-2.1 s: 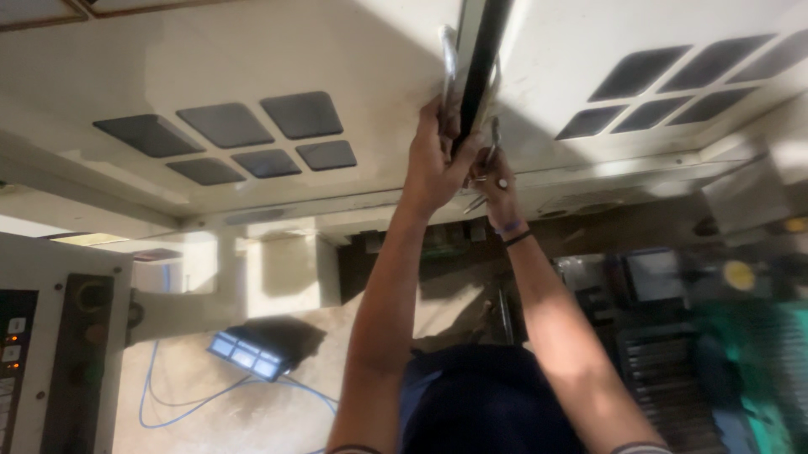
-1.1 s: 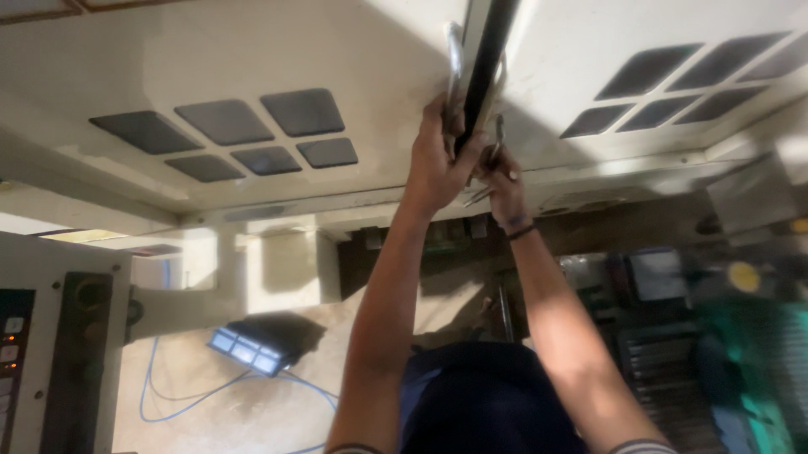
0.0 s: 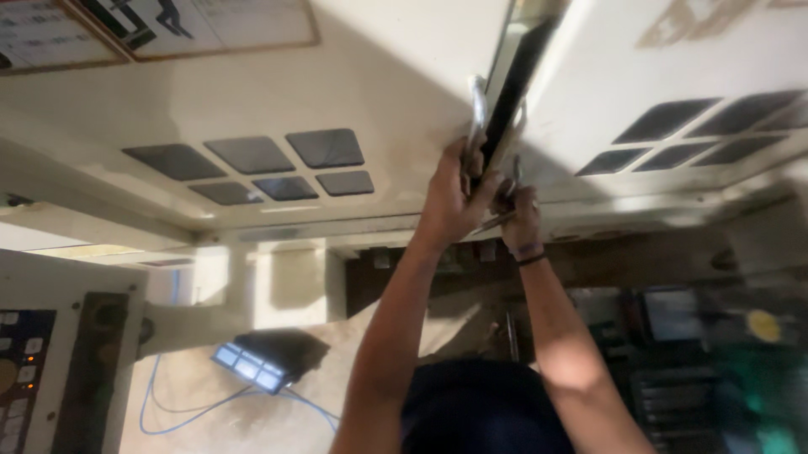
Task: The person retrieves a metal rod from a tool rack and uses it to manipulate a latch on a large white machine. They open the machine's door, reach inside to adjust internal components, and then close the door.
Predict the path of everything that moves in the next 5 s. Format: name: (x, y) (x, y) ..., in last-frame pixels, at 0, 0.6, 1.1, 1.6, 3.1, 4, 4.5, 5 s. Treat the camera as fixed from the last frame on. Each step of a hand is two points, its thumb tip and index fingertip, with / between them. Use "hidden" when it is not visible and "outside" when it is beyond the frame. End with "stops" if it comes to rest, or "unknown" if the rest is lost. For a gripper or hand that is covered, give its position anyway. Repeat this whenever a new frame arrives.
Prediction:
right hand: (533, 188)/(505, 190) (533, 187)/(505, 195) (521, 187)/(504, 187) (521, 190)/(499, 193) (516, 190)/(496, 188) stops

